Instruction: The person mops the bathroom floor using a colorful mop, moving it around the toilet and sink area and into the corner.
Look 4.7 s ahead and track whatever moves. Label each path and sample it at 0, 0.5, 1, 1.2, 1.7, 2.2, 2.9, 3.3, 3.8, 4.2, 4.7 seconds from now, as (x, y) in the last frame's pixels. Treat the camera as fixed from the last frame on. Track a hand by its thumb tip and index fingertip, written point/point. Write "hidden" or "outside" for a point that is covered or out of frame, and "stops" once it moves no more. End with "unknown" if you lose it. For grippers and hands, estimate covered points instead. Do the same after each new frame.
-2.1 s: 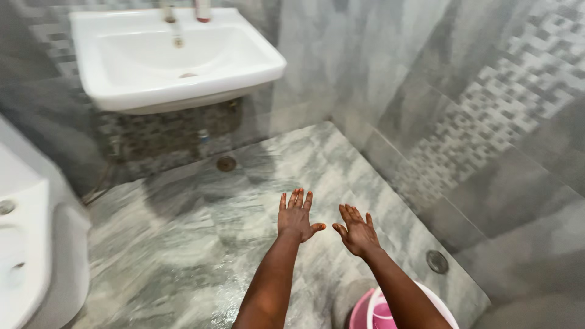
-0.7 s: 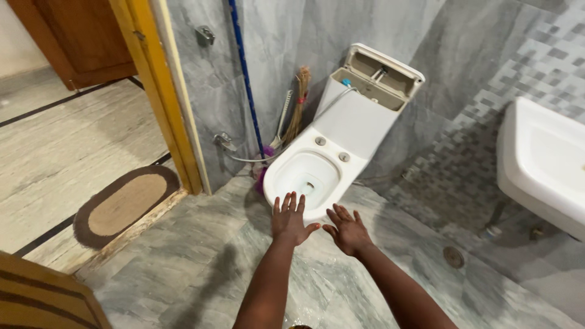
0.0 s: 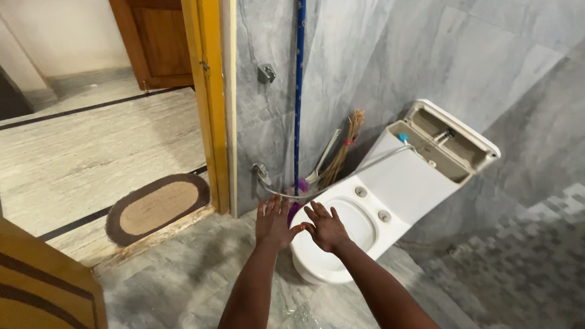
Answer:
blue-handled mop with purple head: (299, 105) (299, 105) (299, 105) (299, 105) (314, 102) (332, 103) (337, 81) (362, 67) (393, 75) (405, 73) (421, 87)
left hand: (304, 227)/(286, 195) (303, 186)/(288, 159) (304, 146)/(298, 121) (301, 120)/(301, 100) (313, 76)/(303, 61) (331, 52)/(325, 50) (337, 19)/(334, 15) outside (340, 106)/(332, 90) (346, 114)/(340, 96) (350, 117)/(351, 111)
right hand: (304, 225)/(307, 208) (305, 184)/(309, 169) (312, 142)/(318, 130) (311, 120)/(318, 105) (299, 101)/(318, 82) (316, 104)/(319, 105) (310, 98)/(314, 102) (332, 89)/(335, 90) (365, 59)/(366, 62) (367, 55)/(368, 55) (381, 61)/(382, 59)

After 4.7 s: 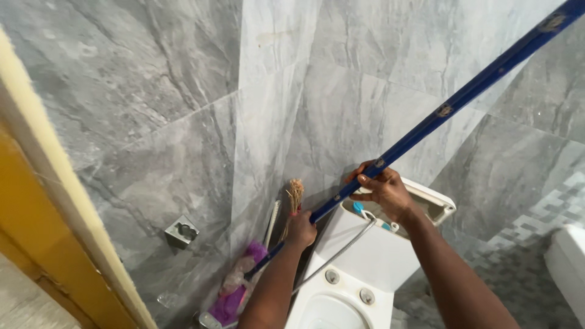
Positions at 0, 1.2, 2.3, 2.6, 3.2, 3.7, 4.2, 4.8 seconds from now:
blue-handled mop with purple head: (379, 165) (452, 195) outside outside outside outside outside outside
left hand: (314, 223)/(312, 215) (372, 214)/(377, 199) outside outside outside unknown
right hand: (358, 177)/(357, 173) (491, 188)/(491, 182) unknown

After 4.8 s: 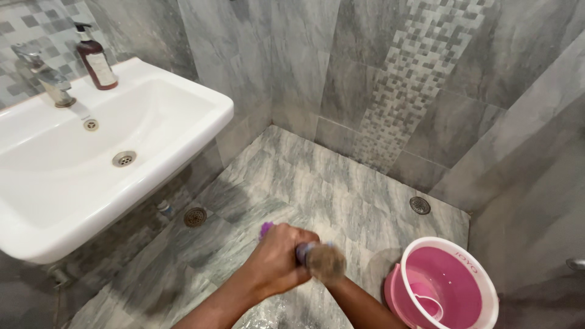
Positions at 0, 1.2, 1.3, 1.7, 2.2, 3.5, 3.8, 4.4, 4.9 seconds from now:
blue-handled mop with purple head: (304, 253) (294, 159) (294, 153) (299, 143) (286, 153) (281, 121) (284, 132) (282, 113) (295, 112)
left hand: (320, 261)/(310, 262) (307, 125)/(299, 138) (308, 130)/(298, 142) (312, 135)/(309, 141) (299, 140)/(291, 146) (279, 108)/(279, 119) (294, 144)/(288, 154) (289, 93)/(282, 100) (312, 93)/(305, 105)
right hand: (289, 241)/(287, 241) (286, 176)/(289, 177) (286, 167)/(288, 168) (286, 161)/(293, 159) (270, 169)/(283, 173) (269, 134)/(283, 135) (275, 135)/(284, 135) (272, 133)/(282, 132) (283, 128)/(292, 130)

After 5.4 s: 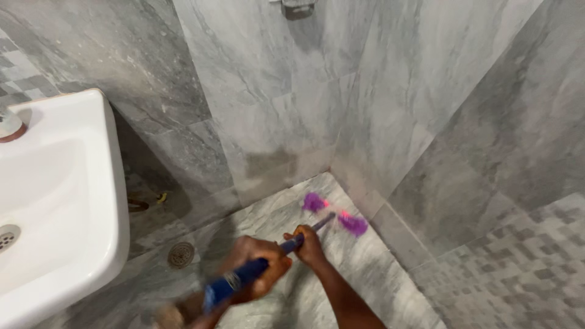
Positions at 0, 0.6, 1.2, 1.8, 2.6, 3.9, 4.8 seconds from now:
blue-handled mop with purple head: (289, 246) (294, 257) (270, 281) (265, 281) (282, 257) (298, 230) (297, 204)
left hand: (286, 271)/(265, 281) (281, 275)/(259, 288) (246, 323)/outside outside (285, 273)/(282, 272) (297, 236)/(295, 243) (290, 209)/(295, 209)
right hand: (286, 237)/(299, 240) (289, 253)/(303, 256) (274, 269)/(290, 271) (270, 269)/(281, 274) (273, 250)/(286, 254) (300, 229)/(308, 229) (297, 200)/(303, 204)

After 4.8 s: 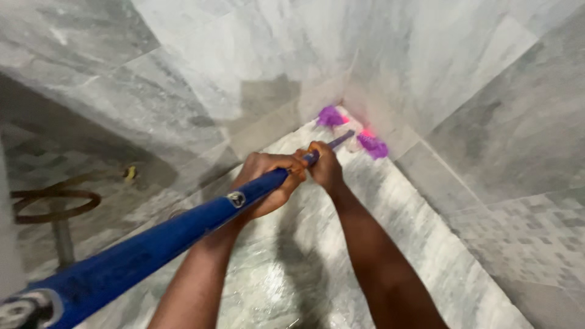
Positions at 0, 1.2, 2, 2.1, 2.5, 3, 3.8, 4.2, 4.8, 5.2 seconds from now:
blue-handled mop with purple head: (302, 164) (352, 227) (318, 231) (334, 237) outside (407, 274) (459, 298) outside (502, 321) outside
left hand: (293, 181)/(300, 180) (355, 248)/(361, 252) (327, 255)/(330, 265) (349, 262)/(354, 269) outside (409, 282)/(415, 284) (467, 306)/(466, 307) outside (506, 327)/(511, 328) outside
right hand: (300, 154)/(308, 157) (339, 213)/(354, 207) (312, 220)/(319, 223) (324, 223)/(332, 218) (421, 303)/(428, 316) (390, 259)/(394, 276) (445, 280)/(446, 298) (495, 321)/outside (488, 302)/(490, 318) outside

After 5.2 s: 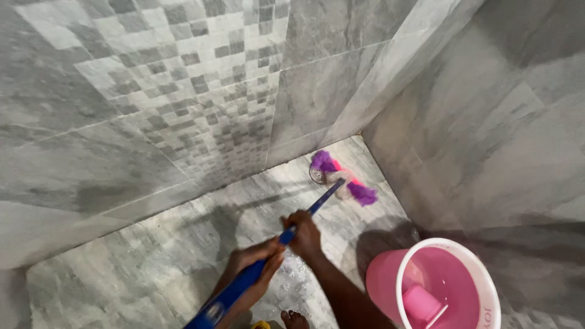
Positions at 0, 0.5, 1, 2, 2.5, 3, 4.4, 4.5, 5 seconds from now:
blue-handled mop with purple head: (285, 238) (315, 228) (330, 200) (322, 193) (230, 249) (292, 207) (248, 327) outside outside
left hand: (277, 257)/(280, 247) (315, 253)/(313, 251) (329, 198)/(329, 201) (318, 199)/(320, 197) (196, 261)/(201, 263) (295, 210)/(297, 216) outside outside outside
right hand: (280, 221)/(289, 227) (303, 213)/(313, 216) (326, 181)/(333, 195) (320, 184)/(329, 186) (234, 247)/(249, 243) (284, 207)/(296, 203) (249, 306)/(254, 302) outside/(230, 325) outside

